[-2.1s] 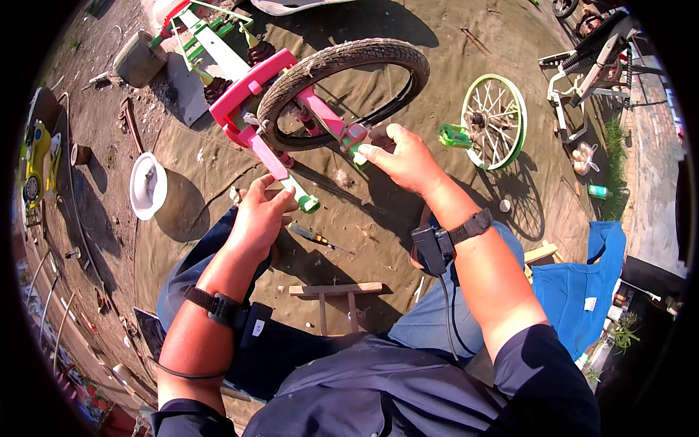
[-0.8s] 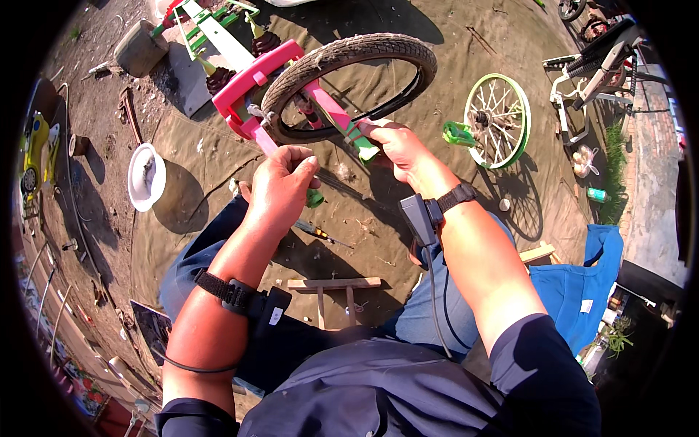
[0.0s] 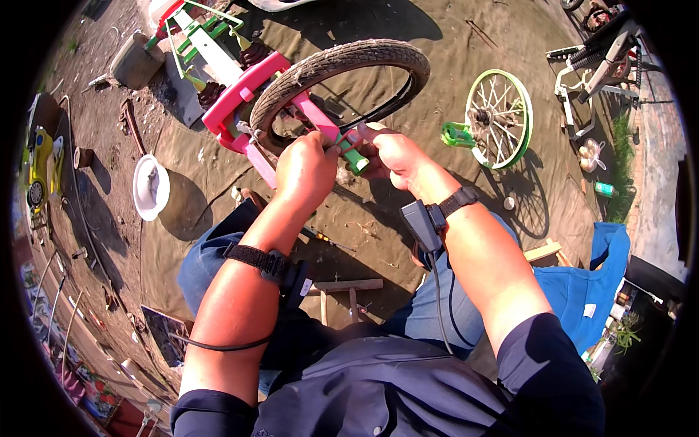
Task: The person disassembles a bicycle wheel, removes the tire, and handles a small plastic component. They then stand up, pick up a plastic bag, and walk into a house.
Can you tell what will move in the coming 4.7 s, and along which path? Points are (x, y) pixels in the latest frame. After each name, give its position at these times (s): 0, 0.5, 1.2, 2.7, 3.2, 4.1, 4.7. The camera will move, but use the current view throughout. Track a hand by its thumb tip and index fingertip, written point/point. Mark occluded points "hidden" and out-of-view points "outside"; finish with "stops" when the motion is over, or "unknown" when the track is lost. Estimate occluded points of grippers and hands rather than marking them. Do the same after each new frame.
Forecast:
left hand: (337, 151)/(328, 148) (334, 154)/(324, 153) (325, 168)/(313, 163) (342, 176)/(338, 180) (328, 166)/(322, 164) (327, 153)/(321, 149) (336, 165)/(331, 161)
right hand: (360, 126)/(350, 141) (355, 131)/(346, 140) (345, 133)/(340, 140) (346, 133)/(344, 146) (346, 133)/(339, 146) (350, 151)/(340, 139) (352, 148)/(351, 148)

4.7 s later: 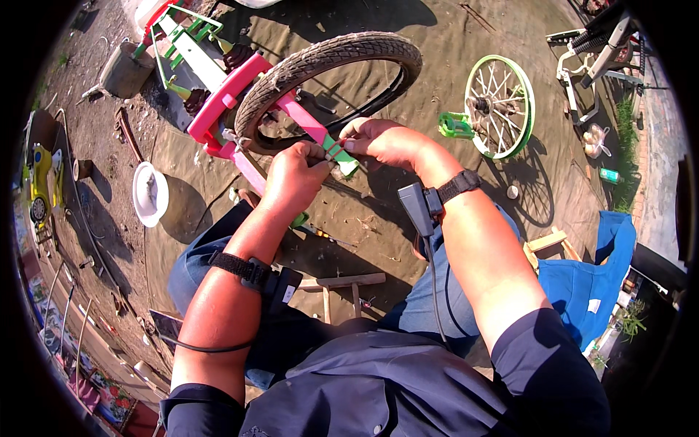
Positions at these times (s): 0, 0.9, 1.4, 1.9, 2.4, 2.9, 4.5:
red silicone bike light cover with strap: (340, 144) (342, 146) (345, 127) (348, 124) (353, 121) (355, 121) (365, 188)
left hand: (327, 166)/(322, 161) (330, 162)/(326, 152) (331, 161)/(331, 154) (334, 157)/(330, 155) (336, 155)/(326, 156) (334, 150)/(324, 156) (345, 201)/(350, 170)
right hand: (343, 147)/(342, 146) (347, 146)/(346, 144) (340, 151)/(339, 146) (345, 162)/(344, 160) (345, 158)/(351, 155) (351, 156)/(357, 155) (391, 172)/(375, 172)

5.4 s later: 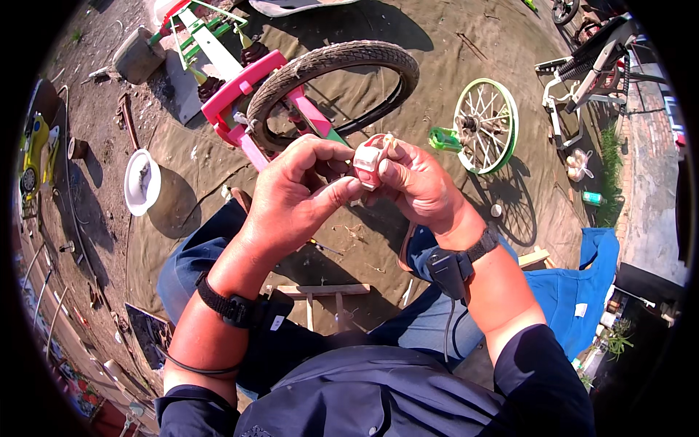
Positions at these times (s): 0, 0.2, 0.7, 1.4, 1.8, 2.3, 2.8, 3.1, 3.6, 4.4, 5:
red silicone bike light cover with strap: (370, 162) (371, 162) (368, 161) (366, 160) (364, 158) (361, 157) (358, 156) (368, 159) (359, 172) (358, 183) (364, 163)
small clear plastic light module: (368, 158) (370, 159) (367, 159) (366, 160) (363, 159) (357, 157) (353, 158) hidden hidden hidden hidden
left hand: (354, 185)/(348, 158) (357, 182)/(353, 155) (355, 181)/(348, 155) (353, 179)/(345, 153) (356, 179)/(347, 152) (356, 173)/(349, 153) (352, 176)/(346, 154) (346, 174)/(348, 144) (345, 171)/(349, 155) (358, 183)/(358, 177) (341, 170)/(344, 162)
right hand: (389, 158)/(360, 152) (397, 146)/(359, 162) (391, 144)/(358, 166) (387, 140)/(350, 157) (387, 139)/(358, 160) (375, 152)/(357, 158) (362, 168)/(353, 159) (356, 174)/(359, 150) (359, 177)/(354, 156) (357, 160)/(360, 164) (369, 175)/(356, 140)

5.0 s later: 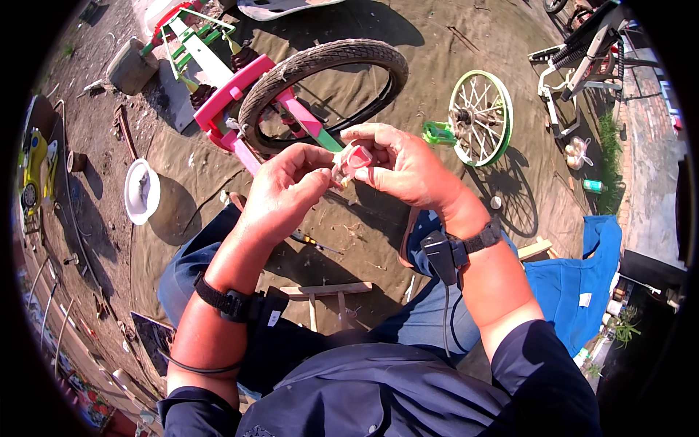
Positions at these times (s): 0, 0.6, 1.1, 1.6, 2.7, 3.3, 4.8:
red silicone bike light cover with strap: (353, 162) (349, 162) (342, 166) (345, 170) (338, 162) (343, 155) (333, 159)
left hand: (330, 169)/(333, 161) (313, 152)/(313, 166) (348, 187)/(343, 151) (331, 166)/(334, 160) (320, 158)/(324, 158) (344, 174)/(336, 169) (314, 161)/(306, 166)
right hand: (359, 173)/(344, 139) (361, 177)/(354, 144) (355, 168)/(346, 154) (368, 137)/(364, 153) (359, 189)/(341, 136) (348, 178)/(345, 145) (348, 178)/(334, 149)

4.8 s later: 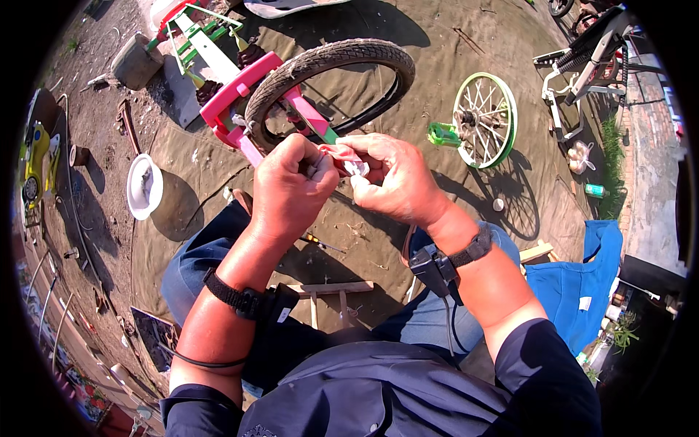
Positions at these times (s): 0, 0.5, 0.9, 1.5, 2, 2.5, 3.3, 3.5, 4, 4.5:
red silicone bike light cover with strap: (340, 157) (345, 158) (338, 159) (329, 160) (330, 163) (327, 171) (325, 228) (326, 228) stops
left hand: (321, 159)/(313, 164) (339, 172)/(330, 145) (328, 165)/(323, 144) (322, 164)/(323, 153) (320, 164)/(328, 156) (311, 164)/(322, 157) (347, 174)/(351, 160) (347, 176)/(350, 160) (342, 174)/(342, 147) (345, 173)/(341, 146)
right hand: (354, 177)/(342, 148) (353, 170)/(342, 144) (355, 171)/(341, 149) (354, 166)/(335, 152) (366, 159)/(346, 153) (380, 148)/(359, 138) (372, 170)/(360, 143) (372, 170)/(361, 143) (367, 171)/(353, 147) (365, 171)/(357, 144)

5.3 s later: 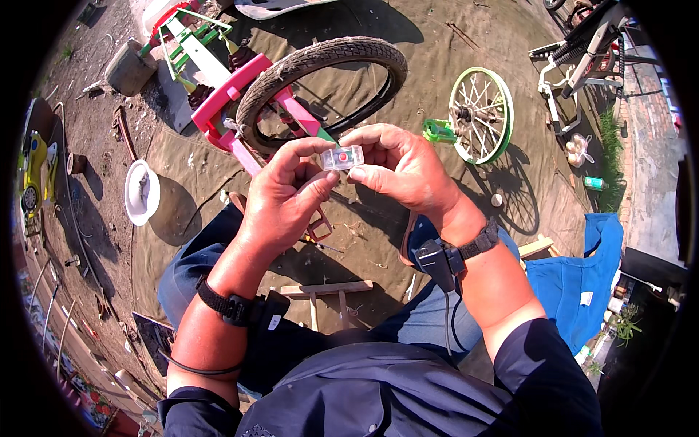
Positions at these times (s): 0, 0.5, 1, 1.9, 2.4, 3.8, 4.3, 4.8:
small clear plastic light module: (342, 158) (347, 167) (349, 167) (354, 160) (353, 158) (331, 163) stops
left hand: (334, 177)/(330, 149) (332, 184)/(341, 160) (332, 186)/(342, 160) (324, 162)/(317, 136) (321, 161)/(318, 137) (329, 163)/(334, 157) (328, 171)/(331, 162) (334, 173)/(334, 151)
right hand: (357, 172)/(344, 142) (353, 172)/(338, 157) (355, 172)/(340, 158) (365, 160)/(349, 153) (364, 155)/(350, 151) (342, 182)/(337, 150) (342, 184)/(343, 156) (350, 178)/(352, 158)

